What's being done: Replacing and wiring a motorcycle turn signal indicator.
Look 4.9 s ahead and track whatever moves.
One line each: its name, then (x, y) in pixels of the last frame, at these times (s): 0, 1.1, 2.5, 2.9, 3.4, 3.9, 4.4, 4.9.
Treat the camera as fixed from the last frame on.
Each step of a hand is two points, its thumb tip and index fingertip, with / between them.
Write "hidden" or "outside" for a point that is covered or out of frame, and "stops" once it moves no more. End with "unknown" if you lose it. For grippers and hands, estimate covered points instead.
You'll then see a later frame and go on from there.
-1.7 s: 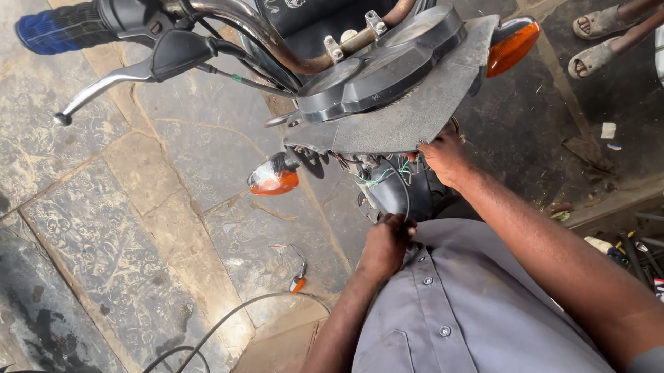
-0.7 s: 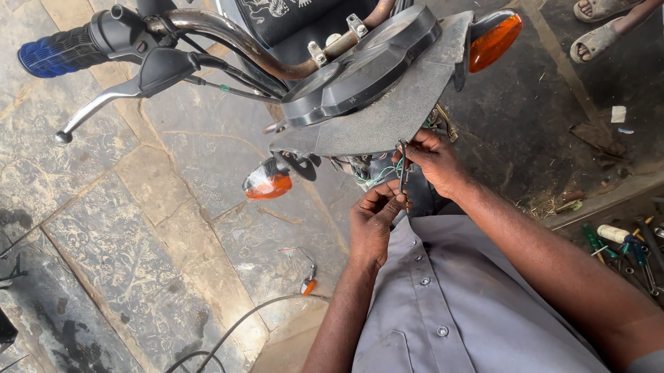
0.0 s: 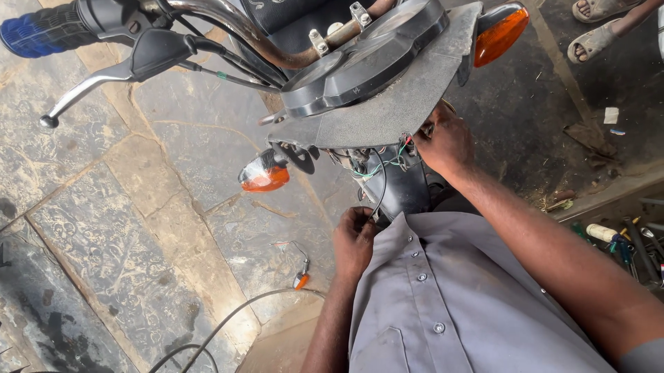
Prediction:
black indicator cable with green and yellow wire ends: (383, 190) hidden hidden hidden (389, 171) (389, 172) (388, 173) (380, 176)
left hand: (369, 222)/(371, 215) (391, 150)/(388, 153) (393, 140)/(386, 141) (378, 140)/(382, 144) (381, 140)/(381, 142) (381, 144)/(383, 146) (394, 185)/(399, 185) (384, 192)/(386, 194)
right hand: (412, 133)/(423, 117) (415, 120)/(418, 118) (427, 120)/(433, 122) (423, 131)/(429, 128) (426, 124)/(430, 118) (394, 116)/(397, 125) (407, 118)/(406, 130) (410, 142)/(419, 125)

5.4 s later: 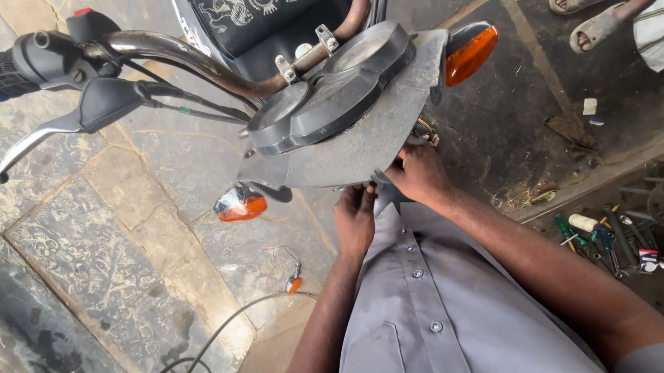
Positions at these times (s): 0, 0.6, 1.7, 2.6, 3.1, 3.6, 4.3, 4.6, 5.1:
black indicator cable with green and yellow wire ends: (365, 186) hidden (384, 177) (397, 151) (403, 137) hidden hidden hidden hidden
left hand: (370, 184)/(371, 187) (361, 190)/(368, 187) (383, 176)/(387, 180) (393, 127)/(405, 139) (369, 148)/(368, 150) (383, 149)/(388, 143) (362, 169)/(353, 161) (359, 155)/(349, 152) (365, 157)/(351, 151)
right hand: (383, 161)/(390, 155) (398, 151)/(400, 123) (400, 126)/(399, 124) (427, 127)/(399, 146) (406, 139)/(407, 140) (385, 117)/(382, 122) (390, 119)/(392, 129) (392, 123)/(390, 127) (391, 129)/(389, 122)

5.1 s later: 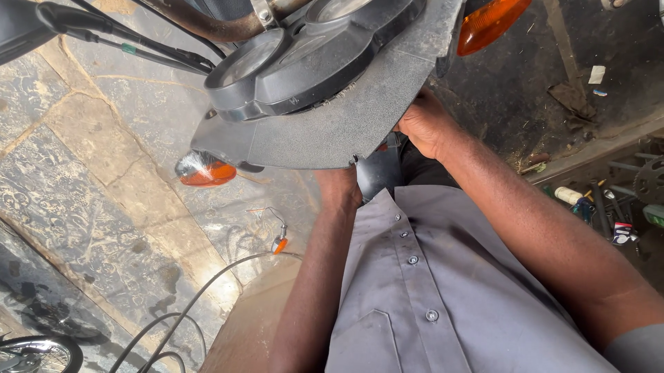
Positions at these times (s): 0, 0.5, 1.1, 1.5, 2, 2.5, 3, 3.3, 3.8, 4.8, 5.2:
black indicator cable with green and yellow wire ends: hidden hidden (390, 161) (388, 159) (386, 157) (384, 156) (391, 198) (365, 183) (352, 181) hidden hidden
left hand: (348, 136)/(335, 127) (358, 156)/(353, 152) (388, 160)/(386, 159) (371, 140)/(368, 136) (385, 155)/(378, 151) (393, 177)/(399, 172) (410, 202)/(409, 197) (393, 181)/(389, 185) (374, 161)/(378, 156) (370, 151)/(372, 140) (396, 147)/(397, 143)
right hand: (380, 106)/(379, 97) (375, 103)/(379, 95) (384, 102)/(381, 103) (387, 106)/(384, 107) (390, 104)/(389, 105) (391, 108)/(390, 106) (394, 116)/(386, 103) (391, 112)/(388, 105) (390, 102)/(386, 99) (384, 106)/(389, 107) (371, 101)/(380, 93)

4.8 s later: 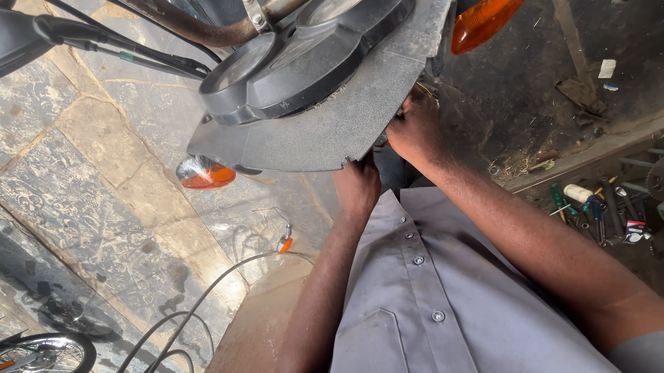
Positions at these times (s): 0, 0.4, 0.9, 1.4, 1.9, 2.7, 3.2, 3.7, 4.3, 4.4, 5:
black indicator cable with green and yellow wire ends: hidden hidden (348, 166) (329, 187) (354, 188) (351, 177) (366, 172) (383, 179) (365, 163) (363, 165) (369, 187)
left hand: (368, 150)/(369, 140) (394, 147)/(394, 143) (357, 148)/(354, 141) (356, 146)/(363, 131) (389, 158)/(387, 140) (374, 151)/(369, 144) (386, 166)/(374, 160) (415, 193)/(410, 188) (408, 211)/(409, 202) (404, 208)/(408, 200) (401, 186)/(396, 181)
right hand: (381, 105)/(386, 106) (367, 100)/(377, 92) (373, 91)/(372, 85) (372, 87)/(369, 88) (375, 86)/(372, 87) (381, 93)/(378, 90) (381, 159)/(384, 147) (415, 178)/(412, 174) (372, 170)/(375, 173) (371, 169)/(374, 171) (403, 173)/(400, 179)

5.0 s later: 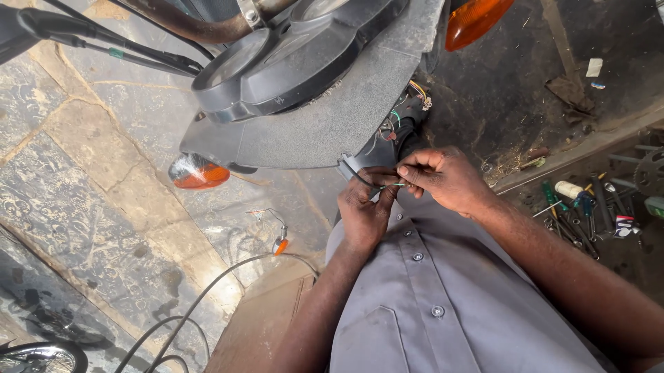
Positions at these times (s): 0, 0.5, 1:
black indicator cable with green and yellow wire ends: (367, 183) (384, 142) (352, 167)
left hand: (399, 182)/(394, 177) (376, 158)/(381, 145) (357, 154)/(353, 152)
right hand: (401, 169)/(398, 176) (400, 139)/(399, 134) (369, 101)/(373, 97)

